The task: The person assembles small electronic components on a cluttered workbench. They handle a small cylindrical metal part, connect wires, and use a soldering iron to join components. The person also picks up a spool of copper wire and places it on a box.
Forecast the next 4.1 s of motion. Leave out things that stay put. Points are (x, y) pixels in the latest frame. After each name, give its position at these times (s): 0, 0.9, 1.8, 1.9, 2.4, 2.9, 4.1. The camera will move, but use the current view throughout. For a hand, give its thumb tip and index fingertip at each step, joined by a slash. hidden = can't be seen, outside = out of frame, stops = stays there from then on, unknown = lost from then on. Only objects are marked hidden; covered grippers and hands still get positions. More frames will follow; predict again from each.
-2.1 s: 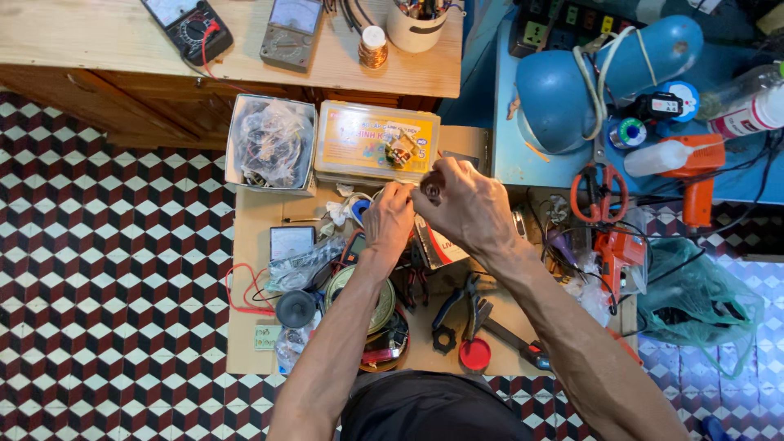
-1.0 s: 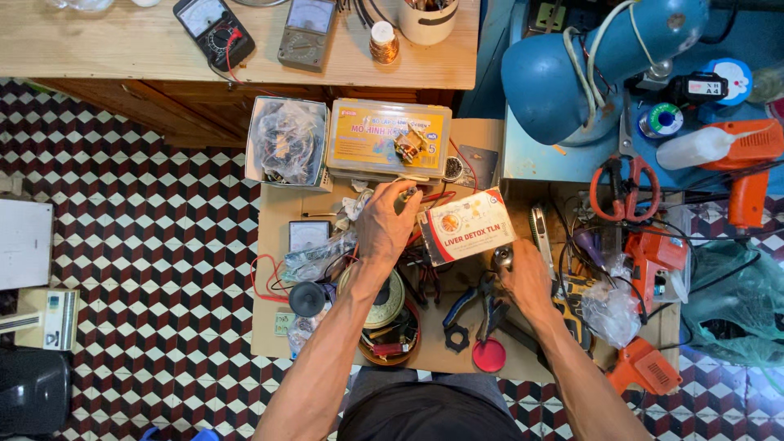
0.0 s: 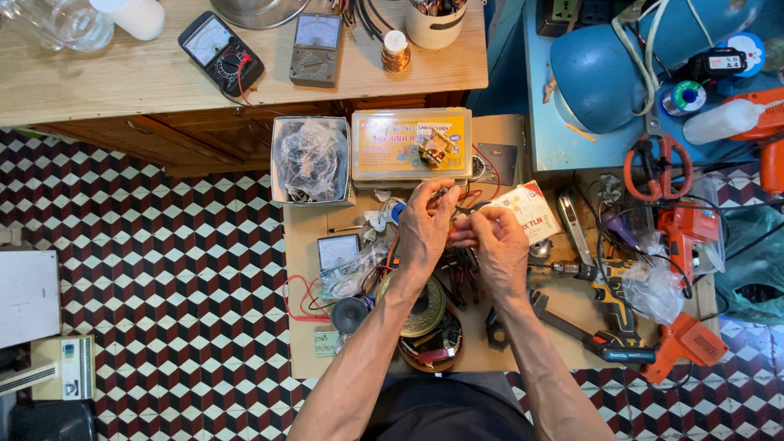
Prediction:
small curved metal blade: (463, 211) (448, 181) (441, 190) (442, 191) (447, 192) stops
left hand: (453, 190)/(446, 181) (437, 191)/(441, 192) (440, 202)/(442, 200) (442, 203)/(443, 201) (432, 195)/(446, 192) (446, 203)/(446, 190) (447, 205)/(450, 191)
right hand: (477, 216)/(474, 216) (456, 191)/(449, 191) (455, 190)/(451, 197) (456, 191)/(455, 199) (462, 186)/(458, 194) (467, 193)/(464, 200) (460, 197)/(459, 207)

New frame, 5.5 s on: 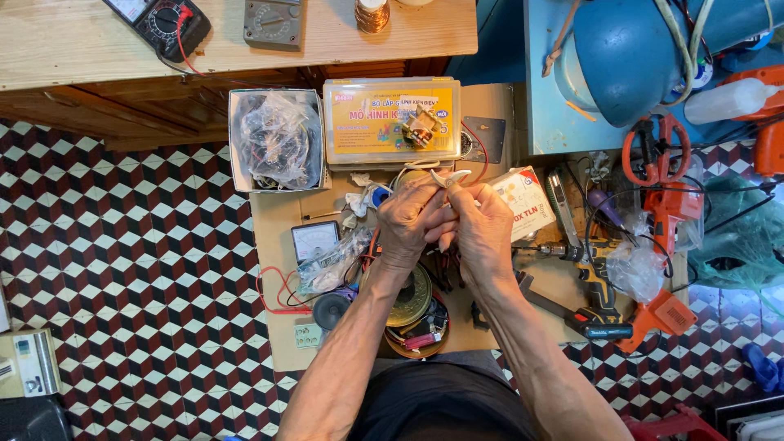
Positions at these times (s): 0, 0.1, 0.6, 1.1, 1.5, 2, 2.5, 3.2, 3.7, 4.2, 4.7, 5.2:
small metal shaft: hidden hidden hidden (439, 178) (438, 178) (450, 180) (481, 190) (490, 189) (492, 191) (491, 196) (496, 191) (405, 186)
small curved metal blade: (448, 179) (450, 179) (449, 176) (488, 162) (498, 192) (491, 195) hidden hidden hidden hidden hidden (488, 198)
left hand: (443, 193)/(442, 175) (443, 197)/(445, 177) (448, 192)/(443, 180) (455, 181)/(444, 167) (456, 181)/(446, 169) (465, 185)/(452, 173) (488, 197)/(479, 178) (495, 200)/(491, 179) (497, 199)/(490, 183) (500, 203)/(498, 189) (505, 197)/(498, 187) (415, 188)/(408, 178)
right hand: (458, 184)/(453, 199) (457, 187)/(454, 200) (463, 181)/(457, 196) (497, 173)/(490, 182) (508, 201)/(498, 204) (501, 201)/(492, 209) (503, 204)/(496, 212) (504, 205)/(498, 213) (503, 206)/(497, 214) (507, 204)/(497, 213) (504, 203)/(496, 211) (494, 204)/(488, 212)

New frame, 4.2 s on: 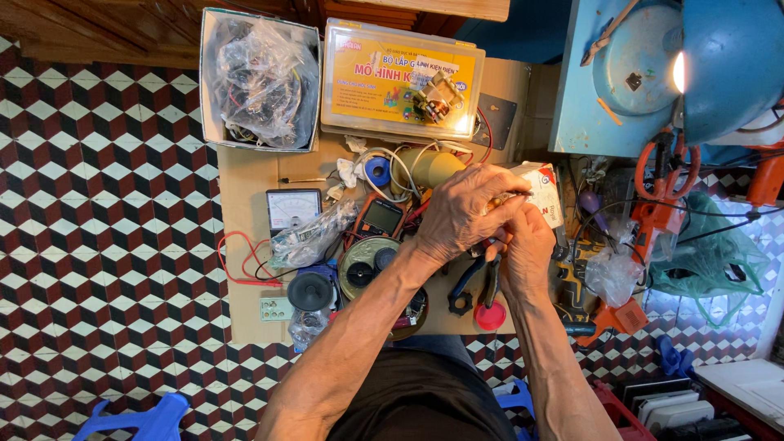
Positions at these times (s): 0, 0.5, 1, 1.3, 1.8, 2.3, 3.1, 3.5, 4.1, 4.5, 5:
small metal shaft: (512, 195) (516, 190) (424, 173) (379, 173) (310, 173) (313, 177) (371, 168) (412, 168) (432, 164) (440, 167) hidden
small curved metal blade: hidden hidden (496, 192) (490, 191) (483, 189) (481, 191) (481, 188) (474, 176) (457, 160) stops
left hand: (520, 204)/(522, 188) (525, 198)/(520, 186) (434, 177)/(429, 165) (364, 177)/(363, 163) (286, 179)/(293, 166) (290, 185)/(295, 175) (371, 182)/(367, 164) (430, 176)/(428, 162) (446, 176)/(445, 159) (449, 180)/(454, 163) (448, 164)/(451, 156)
right hand: (517, 202)/(502, 209) (513, 200)/(501, 207) (502, 200)/(492, 207) (496, 198)/(484, 204) (489, 197)/(479, 203) (488, 198)/(478, 205) (489, 196)/(478, 202) (487, 193)/(475, 194) (465, 174)/(458, 175) stops

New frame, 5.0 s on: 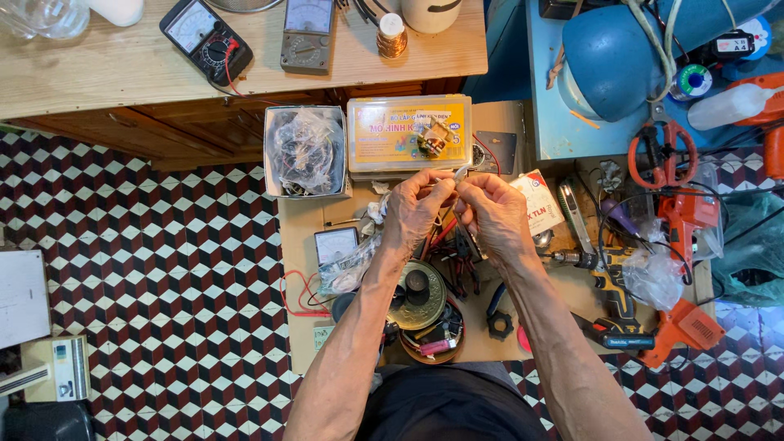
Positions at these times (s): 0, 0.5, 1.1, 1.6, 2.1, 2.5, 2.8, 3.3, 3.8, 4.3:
small metal shaft: hidden hidden hidden hidden (433, 183) (397, 188) stops
small curved metal blade: (458, 175) (461, 174) (462, 177) (459, 176) (442, 185) (415, 196) (416, 193) stops
left hand: (447, 182)/(451, 177) (447, 182)/(452, 180) (450, 182)/(453, 184) (444, 172)/(451, 180) (435, 177)/(439, 183) (407, 187)/(410, 186) (408, 192)/(409, 189) (413, 192)/(413, 188) (417, 190)/(416, 187) (382, 171)/(410, 177)
right hand: (464, 184)/(463, 187) (464, 187)/(461, 190) (464, 189)/(461, 192) (469, 182)/(460, 187) (503, 226)/(491, 226) (496, 250)/(484, 248) (488, 257)/(477, 258) (489, 256)/(476, 258) (493, 257)/(481, 259) (495, 263)/(484, 266)

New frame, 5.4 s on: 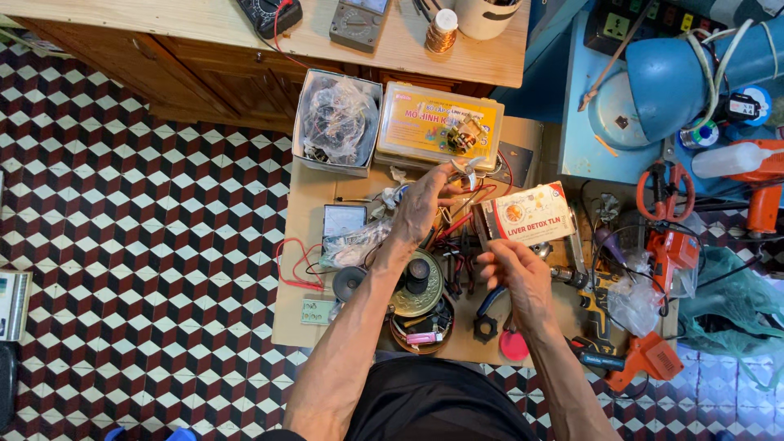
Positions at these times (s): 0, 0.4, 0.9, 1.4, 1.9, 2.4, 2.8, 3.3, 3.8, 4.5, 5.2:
small metal shaft: (454, 176) (471, 177) (479, 182) (479, 183) (482, 185) (485, 186) (485, 186) (484, 188) hidden hidden (486, 186)
small curved metal blade: (467, 170) (483, 172) (493, 172) (496, 175) stops
left hand: (437, 170)/(457, 161) (470, 185)/(473, 165) (480, 191)/(479, 170) (488, 188)/(483, 176) (493, 190)/(487, 178) (494, 192)/(490, 180) (494, 191)/(489, 179) (495, 194)/(491, 180) (496, 193)/(501, 177) (491, 193)/(494, 178) (493, 192)/(495, 180)
right hand: (499, 245)/(489, 245) (502, 185)/(498, 183) (502, 178)/(498, 179) (501, 184)/(499, 188) (505, 186)/(503, 191) (508, 188)/(506, 194) (507, 187)/(505, 194) (508, 189)/(506, 195) (509, 188)/(507, 195) (503, 182)/(508, 194) (506, 187)/(504, 195)

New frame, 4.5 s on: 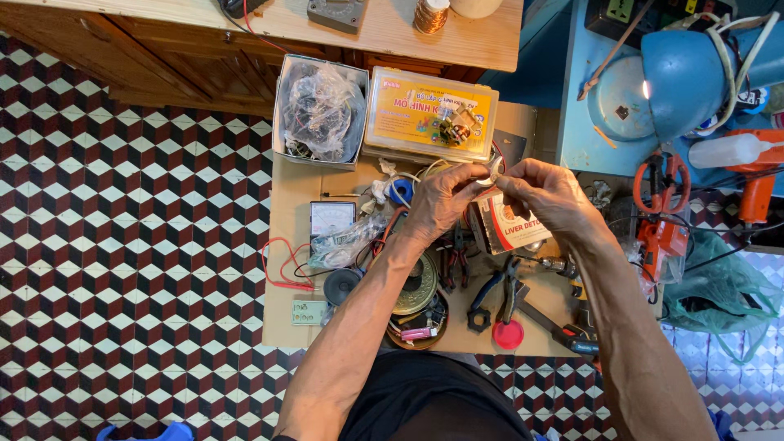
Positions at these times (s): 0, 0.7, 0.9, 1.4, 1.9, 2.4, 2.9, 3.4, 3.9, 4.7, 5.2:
cylindrical metal housing: hidden hidden hidden hidden hidden (536, 254) (536, 254) (528, 249) (578, 234) (416, 120) (337, 171)
small metal shaft: hidden (480, 181) (479, 179) (477, 180) (478, 181) (460, 192) (461, 186) (468, 177) (405, 150) (380, 157) (317, 186)
small curved metal blade: (492, 172) (493, 175) (493, 173) (491, 175) (540, 181) (559, 258) (555, 248) hidden hidden hidden hidden
left hand: (486, 188)/(489, 172) (488, 187)/(490, 175) (489, 187)/(490, 176) (488, 186)/(488, 173) (493, 190)/(488, 180) (479, 194)/(477, 188) (478, 198)/(474, 191) (482, 183)/(475, 171) (414, 154)/(409, 143) (386, 160)/(384, 146) (314, 175)/(323, 171)
right hand: (499, 177)/(504, 190) (502, 183)/(500, 191) (501, 184)/(501, 191) (499, 183)/(497, 189) (543, 190)/(538, 194) (557, 259)/(551, 260) (554, 251)/(567, 242) (522, 248)/(530, 232) (553, 245)/(564, 228) (409, 136)/(422, 114) (332, 183)/(334, 151)

